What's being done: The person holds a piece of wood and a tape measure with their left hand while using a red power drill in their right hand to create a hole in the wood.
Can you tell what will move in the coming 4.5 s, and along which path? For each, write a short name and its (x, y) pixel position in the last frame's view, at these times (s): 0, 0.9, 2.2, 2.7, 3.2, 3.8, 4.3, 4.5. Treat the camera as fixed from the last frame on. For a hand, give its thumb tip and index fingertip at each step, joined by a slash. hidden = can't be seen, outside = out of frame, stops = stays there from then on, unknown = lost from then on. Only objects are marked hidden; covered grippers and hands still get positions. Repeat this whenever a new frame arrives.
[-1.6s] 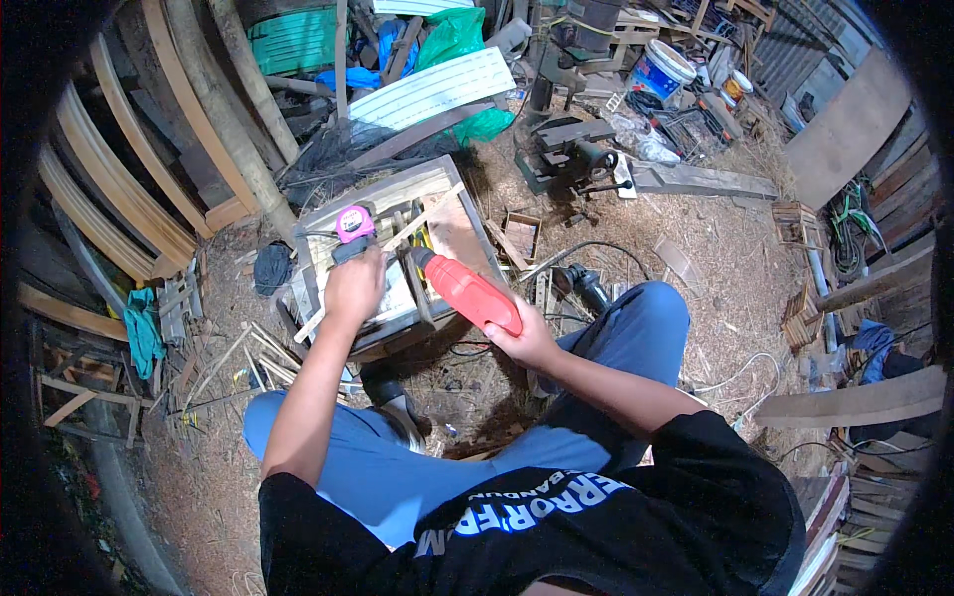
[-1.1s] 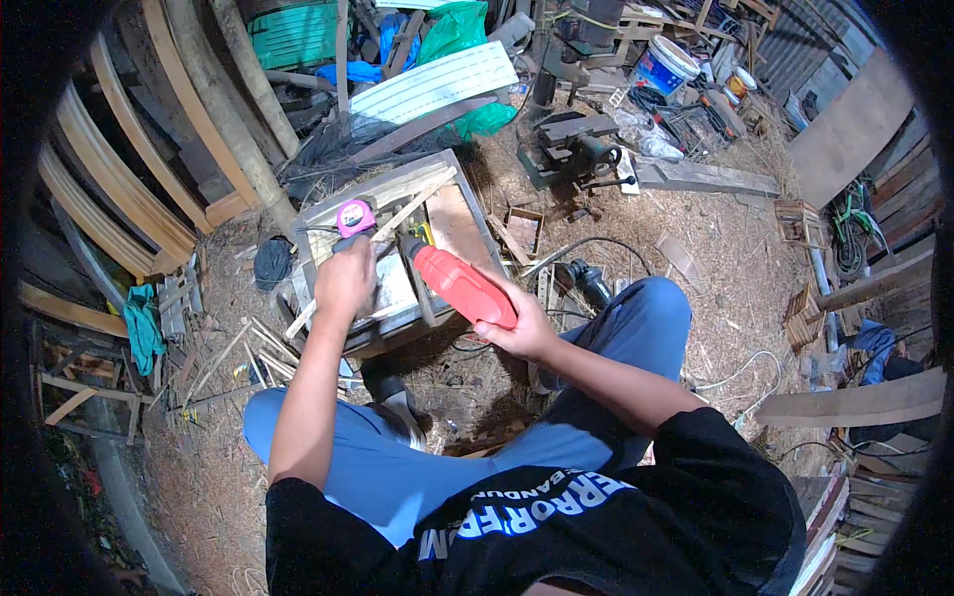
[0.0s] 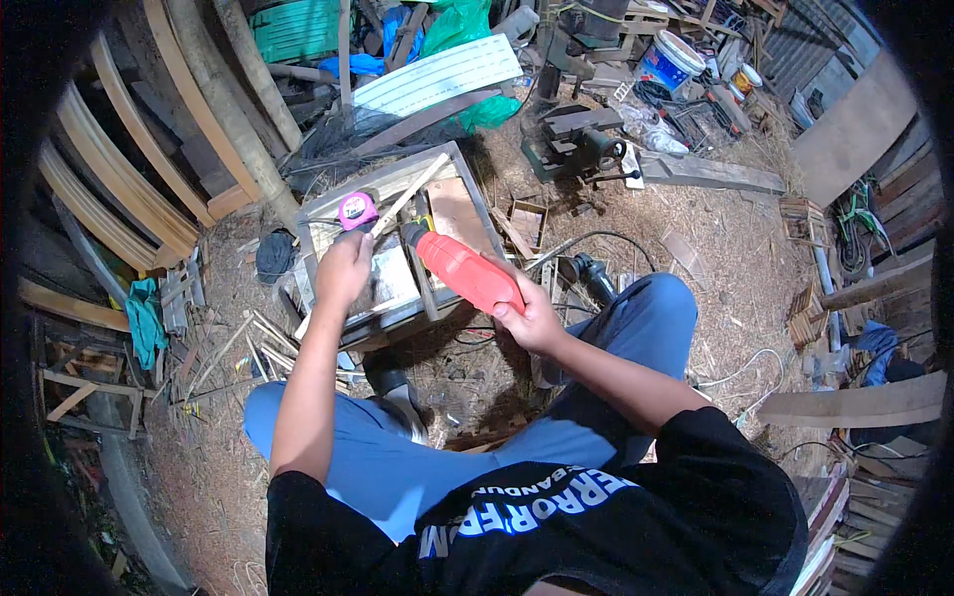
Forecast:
left hand: (369, 237)/(362, 247) (371, 237)/(366, 247) (377, 247)/(364, 252) (380, 252)/(367, 252) (380, 251)/(367, 252) (374, 248)/(362, 250) stops
right hand: (488, 307)/(490, 260) (488, 307)/(488, 260) (474, 331)/(480, 305) (475, 332)/(480, 310) (476, 334)/(481, 310) (472, 331)/(479, 310) (482, 328)/(478, 305) (481, 328)/(479, 305)

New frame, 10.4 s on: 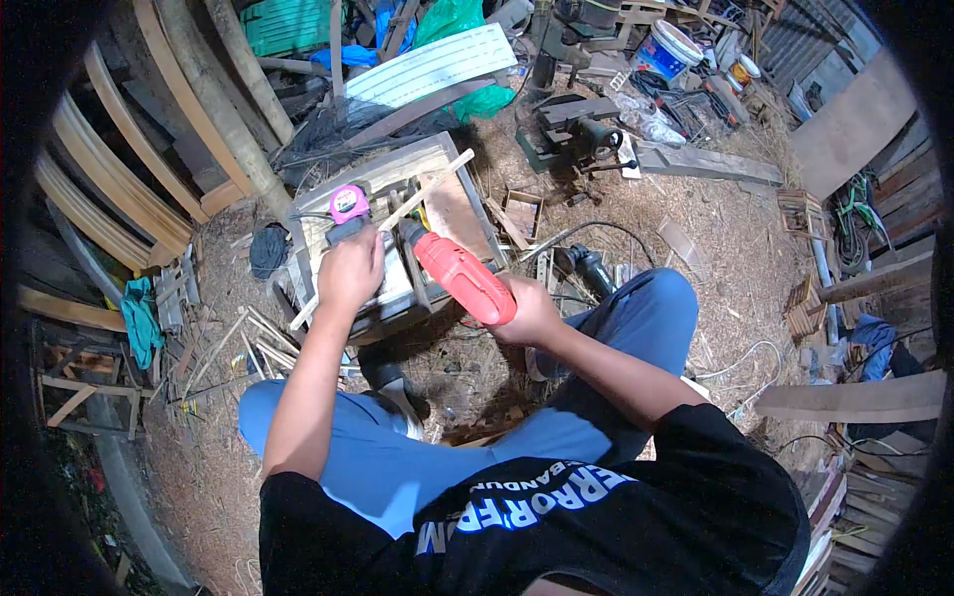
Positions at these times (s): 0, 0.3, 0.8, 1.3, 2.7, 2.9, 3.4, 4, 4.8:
thin wooden strip: (380, 229) (376, 228) (383, 228) (383, 232) (329, 221) (330, 226) (347, 226) stops
left hand: (379, 238)/(369, 241) (376, 234)/(366, 239) (383, 239)/(371, 243) (383, 240)/(371, 245) (334, 223)/(327, 230) (328, 224)/(326, 237) (345, 226)/(346, 247) (349, 229)/(350, 235) (357, 230)/(349, 218)

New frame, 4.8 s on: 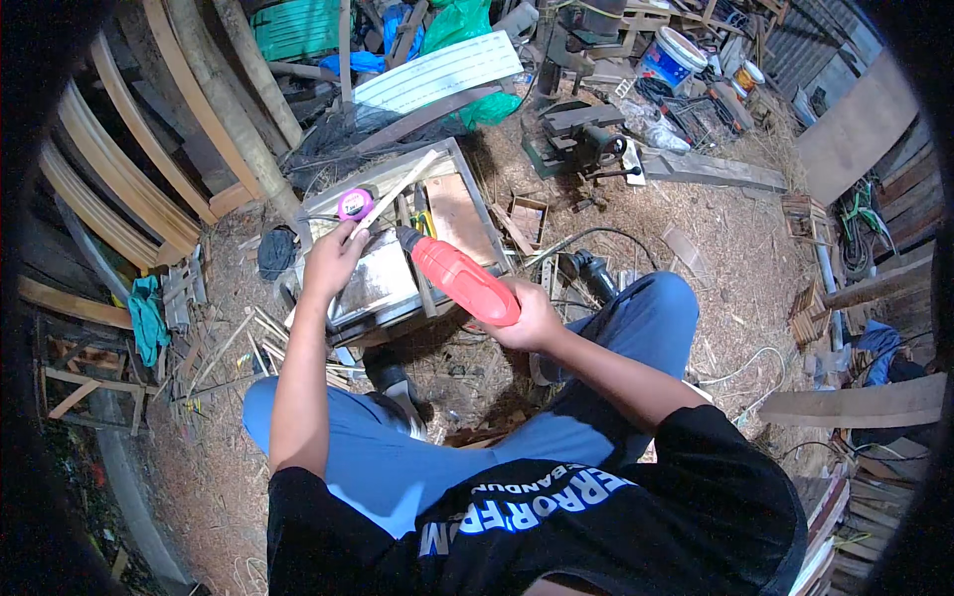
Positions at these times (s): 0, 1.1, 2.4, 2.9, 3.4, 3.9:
left hand: (365, 232)/(357, 221) (373, 237)/(361, 243) stops

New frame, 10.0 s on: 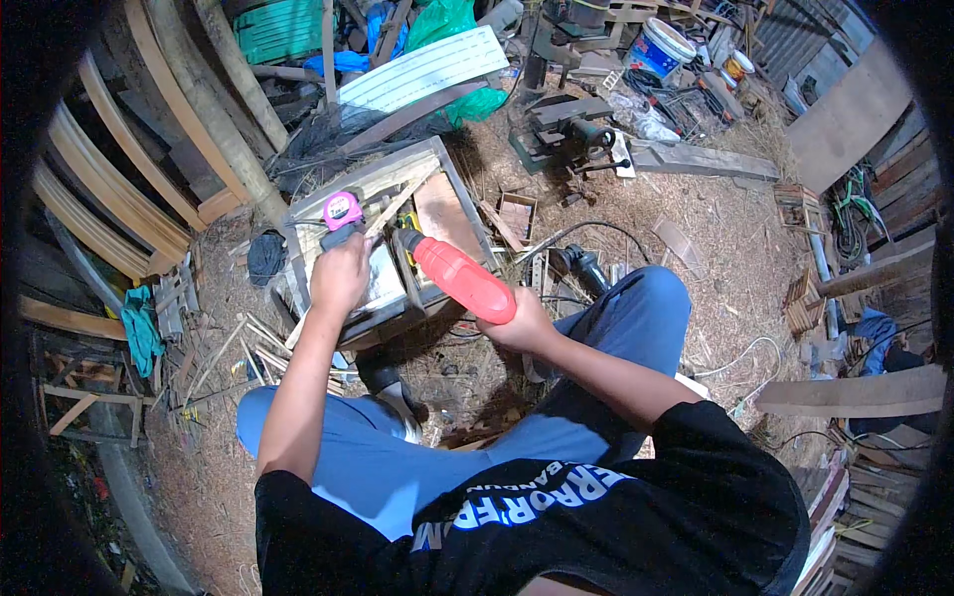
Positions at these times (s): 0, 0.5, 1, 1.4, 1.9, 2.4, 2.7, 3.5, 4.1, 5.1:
right hand: (475, 321)/(475, 301) (476, 321)/(475, 301) (477, 322)/(477, 304) (477, 324)/(482, 307) (478, 323)/(482, 310) (479, 326)/(484, 310) (477, 328)/(482, 309) (481, 325)/(483, 306) (484, 325)/(487, 307) (477, 313)/(481, 271)

